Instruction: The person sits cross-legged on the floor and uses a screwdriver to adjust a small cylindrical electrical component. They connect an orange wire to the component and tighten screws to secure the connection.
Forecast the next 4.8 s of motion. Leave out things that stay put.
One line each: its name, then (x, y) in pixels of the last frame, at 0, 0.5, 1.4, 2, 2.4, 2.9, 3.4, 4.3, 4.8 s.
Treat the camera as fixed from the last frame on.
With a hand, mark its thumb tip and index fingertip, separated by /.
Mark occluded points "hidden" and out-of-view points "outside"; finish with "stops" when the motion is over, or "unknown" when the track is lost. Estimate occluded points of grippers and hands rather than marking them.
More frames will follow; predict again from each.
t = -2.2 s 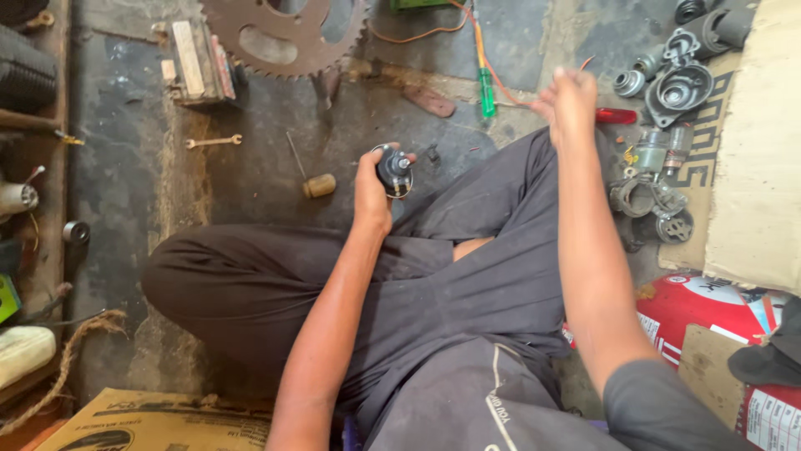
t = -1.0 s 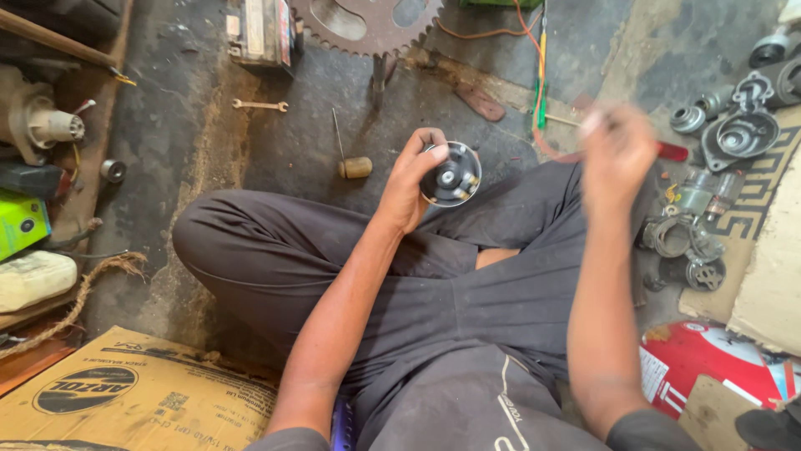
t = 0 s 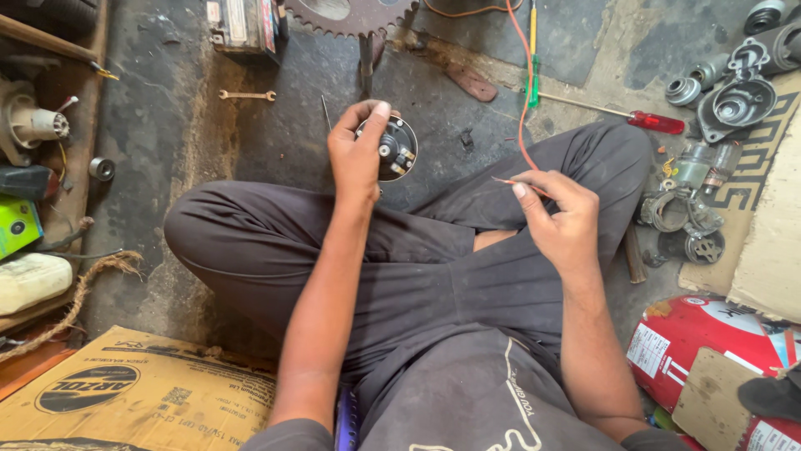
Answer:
round black and chrome horn: (390, 148) (428, 173) (426, 166) (444, 159) (447, 175) (421, 150) stops
bright orange wire: (528, 88) (524, 46) (507, 32) (509, 58) (506, 62) (524, 70) (553, 80) (559, 102) (554, 99)
left hand: (390, 110)/(394, 109) (415, 127)/(426, 138) (416, 127)/(425, 131) (459, 162)/(458, 135) (471, 171)/(469, 159) (433, 136)/(427, 126) (482, 181)/(482, 193) (507, 226)/(501, 219) (497, 227)/(494, 223)
right hand: (517, 182)/(516, 175) (577, 17)/(581, 15) outside (482, 162)/(485, 158) (482, 171)/(484, 168) (507, 173)/(510, 164) (510, 196)/(511, 184) (522, 227)/(533, 217) (519, 229)/(526, 215)

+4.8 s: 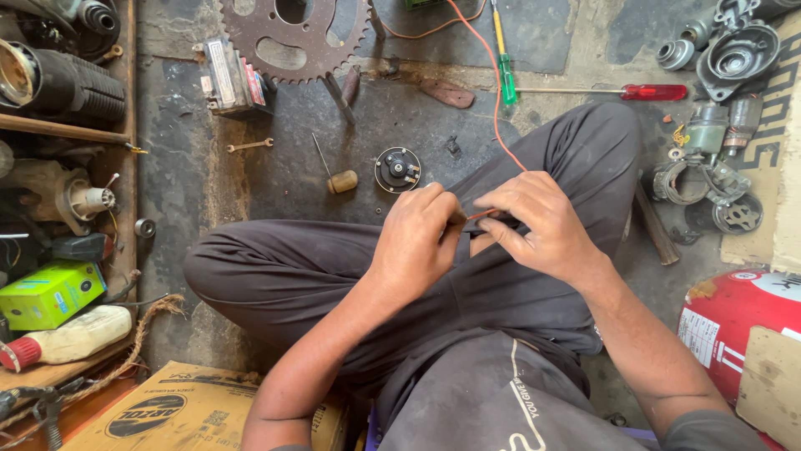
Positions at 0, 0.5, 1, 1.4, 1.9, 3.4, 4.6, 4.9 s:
round black and chrome horn: (397, 169) (397, 169) (397, 169) (397, 169) (397, 169) (424, 156) (428, 159) (429, 165)
bright orange wire: (498, 94) (509, 91) (480, 103) (493, 109) (506, 102) (452, 92) stops
left hand: (460, 225)/(453, 222) (452, 203)/(444, 192) (465, 236)/(461, 229) (458, 243)/(453, 235) (421, 195)/(415, 189) (439, 170)/(416, 138) (441, 172)/(422, 131) (440, 178)/(430, 141)
right hand: (483, 224)/(484, 209) (481, 213)/(489, 206) (480, 230)/(487, 220) (479, 242)/(478, 230) (508, 208)/(514, 204) (460, 148)/(460, 149) (451, 151)/(453, 150) (447, 155)/(449, 155)

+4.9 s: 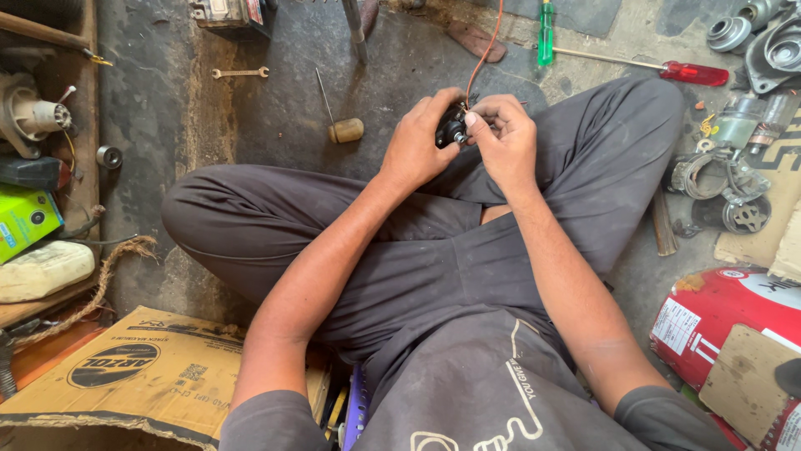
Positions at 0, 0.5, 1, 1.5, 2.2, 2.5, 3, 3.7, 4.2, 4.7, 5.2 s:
round black and chrome horn: (452, 125) (449, 120) (454, 113) (453, 116) (464, 118) (452, 110) (452, 108) (458, 114) (454, 125) (460, 123) (445, 144)
bright orange wire: (491, 44) (490, 40) (494, 35) (508, 43) (505, 40) (492, 32) (494, 33) (509, 45) (501, 46) (493, 42) (484, 45)
left hand: (459, 141)/(456, 96) (445, 134)/(454, 102) (445, 129)/(461, 73) (447, 130)/(459, 71) (453, 138)/(472, 88) (458, 125)/(456, 78) (462, 124)/(458, 81) (459, 129)/(468, 94) (458, 134)/(471, 104) (472, 138)/(463, 80) (447, 118)/(473, 113)
right hand: (471, 116)/(472, 116) (466, 115)/(468, 108) (459, 115)/(471, 106) (464, 118)/(472, 105) (481, 119)/(488, 114) (488, 117)/(496, 112) (474, 106)/(479, 97) (482, 104)/(489, 103) (469, 114)/(482, 113) (479, 112)/(486, 114) (461, 122)/(466, 119)

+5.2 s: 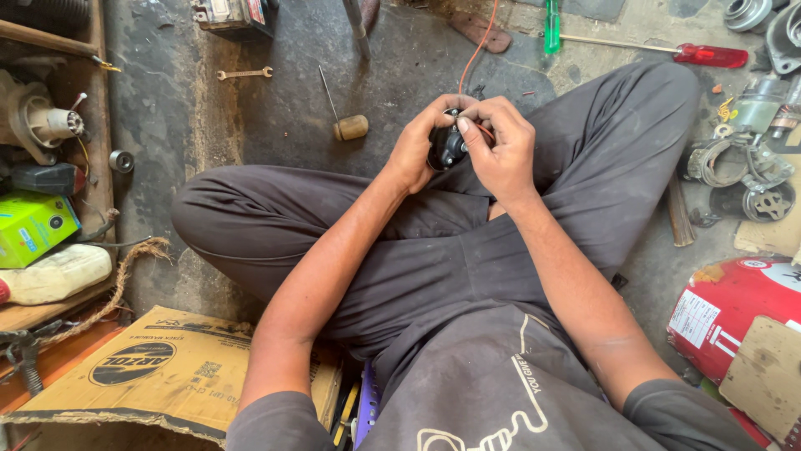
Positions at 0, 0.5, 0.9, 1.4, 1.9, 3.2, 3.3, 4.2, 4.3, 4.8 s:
round black and chrome horn: (448, 142) (450, 141) (451, 132) (448, 134) (440, 142) (454, 164) (457, 167) (461, 155) (456, 139) (456, 175)
bright orange wire: (484, 40) (486, 47) (499, 53) (486, 51) (509, 69) (487, 59) (489, 53) (484, 31) (483, 38) (502, 36)
left hand: (449, 115)/(476, 109) (448, 113)/(470, 107) (457, 119)/(463, 107) (467, 138)/(463, 114) (460, 157)/(457, 118) (445, 183)/(464, 163) (443, 177)/(466, 152) (462, 169)/(484, 125) (479, 172)/(501, 157) (401, 146)/(462, 94)
right hand: (462, 120)/(467, 117) (465, 123)/(467, 117) (471, 122)/(474, 118) (476, 134)/(474, 132) (485, 166)/(487, 142) (478, 157)/(480, 156) (481, 146)/(483, 147) (475, 152)/(468, 157) (480, 154)/(472, 153) (502, 160)/(511, 148)

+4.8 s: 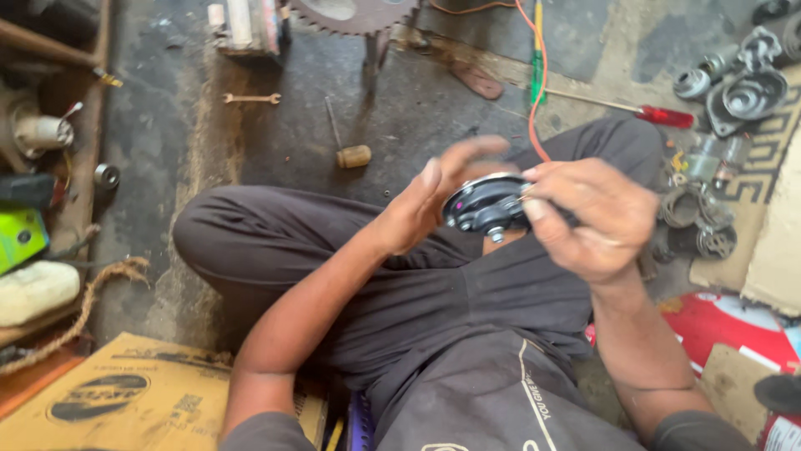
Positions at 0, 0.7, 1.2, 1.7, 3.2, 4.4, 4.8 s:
round black and chrome horn: (489, 205) (489, 195) (481, 194) (411, 189) (440, 178) stops
bright orange wire: (541, 88) (509, 80) (502, 75) (482, 85) (482, 89) (482, 98) (481, 100)
thin pale orange wire: (473, 10) (473, 10) (473, 10) (473, 10) (494, 81) (497, 93) (497, 98)
left hand: (448, 177)/(494, 134) (487, 216)/(510, 159) (480, 227)/(488, 147) (404, 183)/(432, 151) (425, 147)/(457, 151) (430, 150)/(456, 160) (429, 151)/(456, 158)
right hand: (534, 194)/(542, 183) (518, 202)/(504, 205) (505, 196)/(500, 208) (532, 12)/(532, 16) (473, 164)/(475, 153) (469, 164)/(468, 157) (469, 165)/(470, 158)

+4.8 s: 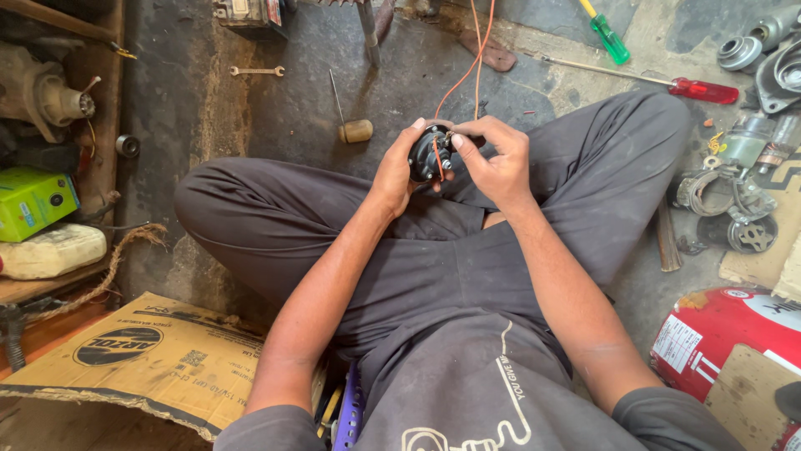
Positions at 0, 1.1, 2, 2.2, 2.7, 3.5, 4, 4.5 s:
round black and chrome horn: (433, 154) (430, 155) (426, 154) (401, 167) (407, 185) (423, 187) (428, 189) (431, 193)
bright orange wire: (473, 65) (469, 70) (470, 68) (445, 65) (469, 96) (452, 93) (450, 95) (446, 101)
thin pale orange wire: (478, 60) (477, 69) (483, 63) (463, 69) stops
green and yellow screwdriver: (598, 23) (598, 23) (598, 23) (600, 17) (602, 4) (484, 225) (474, 226) (469, 228)
left hand: (417, 120)/(448, 129) (416, 121)/(447, 129) (407, 122)/(440, 124) (380, 141)/(416, 127) (394, 153)/(427, 153) (418, 159)/(441, 160) (423, 160)/(441, 164) (429, 168)/(444, 169)
right hand: (456, 135)/(457, 128) (454, 138)/(456, 130) (480, 122)/(477, 115) (596, 41)/(593, 20) (593, 2)/outside (526, 258)/(516, 229) (521, 260)/(508, 234) (522, 264)/(505, 234)

